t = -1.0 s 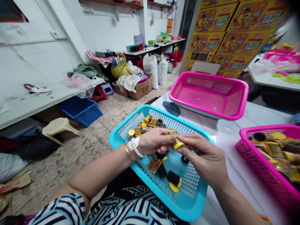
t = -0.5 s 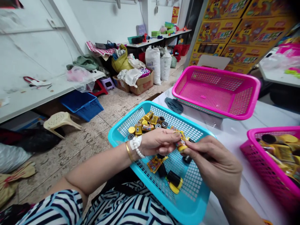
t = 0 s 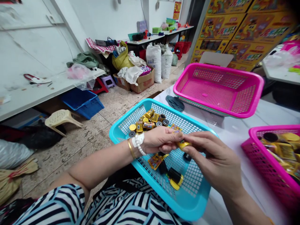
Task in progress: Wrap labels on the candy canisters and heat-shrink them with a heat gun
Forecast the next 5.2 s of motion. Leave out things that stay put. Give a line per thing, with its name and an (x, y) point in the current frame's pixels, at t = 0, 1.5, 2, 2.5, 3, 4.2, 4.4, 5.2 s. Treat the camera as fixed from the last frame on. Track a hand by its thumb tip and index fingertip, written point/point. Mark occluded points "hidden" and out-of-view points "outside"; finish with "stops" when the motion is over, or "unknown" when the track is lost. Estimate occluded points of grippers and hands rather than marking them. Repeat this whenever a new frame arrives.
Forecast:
black candy canister with yellow lid: (181, 141) (180, 149) hidden hidden hidden hidden hidden hidden
yellow printed label sleeve: hidden hidden hidden hidden hidden (180, 152) (178, 153) (175, 133)
left hand: (187, 132)/(182, 144) (184, 148)/(178, 143) (160, 146)/(159, 145) (158, 163)/(153, 166) (160, 167)/(149, 161) (184, 153)/(172, 150) (182, 150)/(172, 150) (177, 131)/(168, 131)
right hand: (185, 147)/(185, 139) (187, 146)/(185, 146) (177, 182)/(174, 172) (174, 170)/(175, 160) (175, 156)/(176, 157) (187, 152)/(183, 147) (180, 155)/(182, 156) (189, 144)/(182, 137)

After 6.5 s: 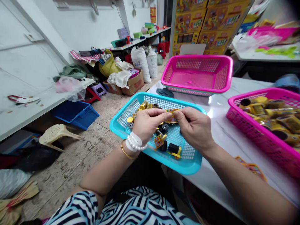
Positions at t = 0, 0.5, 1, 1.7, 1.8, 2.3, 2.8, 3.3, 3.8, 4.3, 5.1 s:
black candy canister with yellow lid: (174, 149) (172, 150) (172, 141) (176, 123) (176, 124) (174, 122) (174, 119) (174, 112) (167, 102) (166, 100) (165, 103)
yellow printed label sleeve: (172, 115) (163, 118) (162, 117) (168, 119) (169, 119) (167, 120) (168, 118) (172, 111) (166, 102) (165, 101) (165, 103)
left hand: (174, 114)/(172, 116) (163, 115)/(160, 117) (161, 113)/(160, 115) (167, 112)/(166, 118) (169, 113)/(167, 120) (168, 115)/(164, 120) (169, 116)/(167, 114) (177, 103)/(175, 114) (172, 101)/(173, 100) (167, 97)/(167, 101) (167, 104)/(170, 98)
right hand: (175, 112)/(176, 121) (177, 149)/(178, 147) (177, 142)/(173, 140) (178, 126)/(167, 118) (178, 125)/(169, 121) (175, 123)/(167, 117) (175, 121)/(171, 113) (175, 115)/(173, 107) (172, 108)/(174, 100) (171, 106)/(173, 99) (167, 109)/(171, 104)

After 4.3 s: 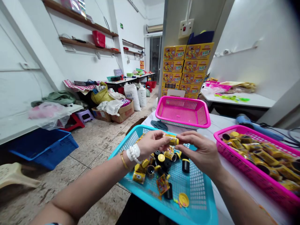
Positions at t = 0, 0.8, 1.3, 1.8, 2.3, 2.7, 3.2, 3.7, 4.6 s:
black candy canister with yellow lid: (172, 140) (171, 141) (173, 145) (171, 145) (172, 147) (170, 148) (167, 151) (166, 156) hidden
yellow printed label sleeve: (171, 140) (169, 141) (172, 144) (171, 145) (171, 146) (170, 147) (167, 151) (165, 155) hidden
left hand: (175, 138)/(172, 139) (173, 142)/(172, 135) (174, 150)/(178, 143) (172, 137)/(168, 146) (172, 138)/(169, 149) (172, 137)/(170, 150) (175, 140)/(169, 152) (170, 141)/(163, 145) (168, 182)/(167, 179)
right hand: (177, 145)/(178, 139) (173, 148)/(174, 141) (175, 147)/(174, 145) (173, 150)/(172, 139) (176, 149)/(176, 146) (173, 152)/(173, 145) (172, 154)/(171, 152) (170, 153)/(170, 149) (173, 173)/(172, 178)

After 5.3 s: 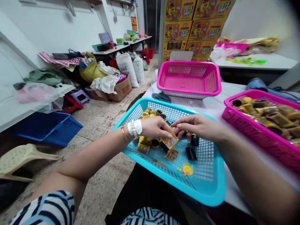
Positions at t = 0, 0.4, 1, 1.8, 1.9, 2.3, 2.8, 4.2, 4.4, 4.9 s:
yellow printed label sleeve: (170, 141) (181, 126) (183, 113) (175, 117) (175, 116) (173, 115) (168, 110) stops
black canister without lid: (191, 153) (191, 153) (191, 153) (191, 153) (191, 153) (184, 152) (182, 115) (180, 154) stops
left hand: (173, 140)/(175, 141) (181, 120)/(170, 117) (173, 107)/(174, 114) (177, 114)/(174, 119) (175, 114)/(172, 119) (174, 113)/(173, 115) (169, 108)/(168, 110) stops
right hand: (175, 128)/(171, 129) (176, 118)/(183, 125) (187, 106)/(189, 118) (177, 116)/(181, 123) (176, 118)/(182, 128) (187, 154)/(186, 150) (178, 122)/(172, 106) (190, 143)/(176, 143) (179, 153)/(172, 153) (182, 136)/(178, 135)

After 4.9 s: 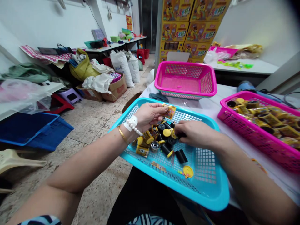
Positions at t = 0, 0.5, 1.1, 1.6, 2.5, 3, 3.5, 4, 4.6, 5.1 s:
yellow printed label sleeve: (170, 112) (171, 111) (169, 109) (169, 110) (172, 109) (177, 106) (168, 113) (169, 113) (173, 114) (177, 112)
black candy canister with yellow lid: hidden hidden (180, 117) (178, 115) (181, 109) (185, 105) (172, 113) (173, 114) (176, 114) (178, 113)
left hand: (170, 109)/(170, 112) (171, 107)/(171, 111) (173, 108)/(169, 111) (182, 115)/(175, 111) (171, 106)/(172, 108) (174, 102)/(172, 105) (183, 118)/(177, 115) (179, 110)/(175, 110) (182, 120)/(181, 108) (179, 116)/(178, 109)
right hand: (182, 138)/(179, 137) (176, 145)/(171, 143) (180, 113)/(179, 114) (175, 120)/(177, 114) (183, 108)/(184, 107) (186, 110)/(192, 101) (179, 118)/(176, 109) (179, 117)/(176, 109) (179, 118)/(177, 112) (182, 114)/(178, 110)

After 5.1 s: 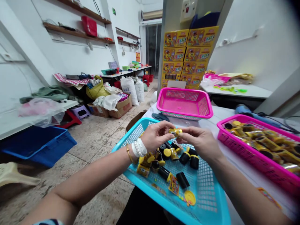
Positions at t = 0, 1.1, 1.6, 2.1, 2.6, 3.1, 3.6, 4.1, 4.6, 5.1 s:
yellow printed label sleeve: (175, 132) (172, 134) (173, 137) (173, 137) (173, 139) hidden hidden hidden hidden hidden
black candy canister with yellow lid: (176, 133) (173, 135) (174, 138) (174, 138) (174, 140) hidden hidden hidden hidden hidden
yellow printed label sleeve: (174, 184) (174, 184) (174, 184) (174, 184) (174, 184) (174, 184) (174, 184) (172, 184) (175, 149) (179, 135)
left hand: (177, 135)/(176, 129) (175, 126)/(174, 135) (175, 125)/(174, 138) (173, 125)/(174, 141) (174, 128)/(175, 141) (169, 143)/(163, 140) (176, 157)/(175, 150) (178, 177)/(173, 175) (176, 142)/(173, 141) (173, 127)/(169, 137)
right hand: (179, 134)/(177, 130) (178, 138)/(177, 131) (179, 140)/(177, 133) (178, 142)/(177, 139) (177, 141)/(173, 137) (181, 160)/(181, 161) (178, 151)/(181, 154) (177, 145)/(176, 147) (175, 144)/(175, 146) (180, 130)/(181, 139)

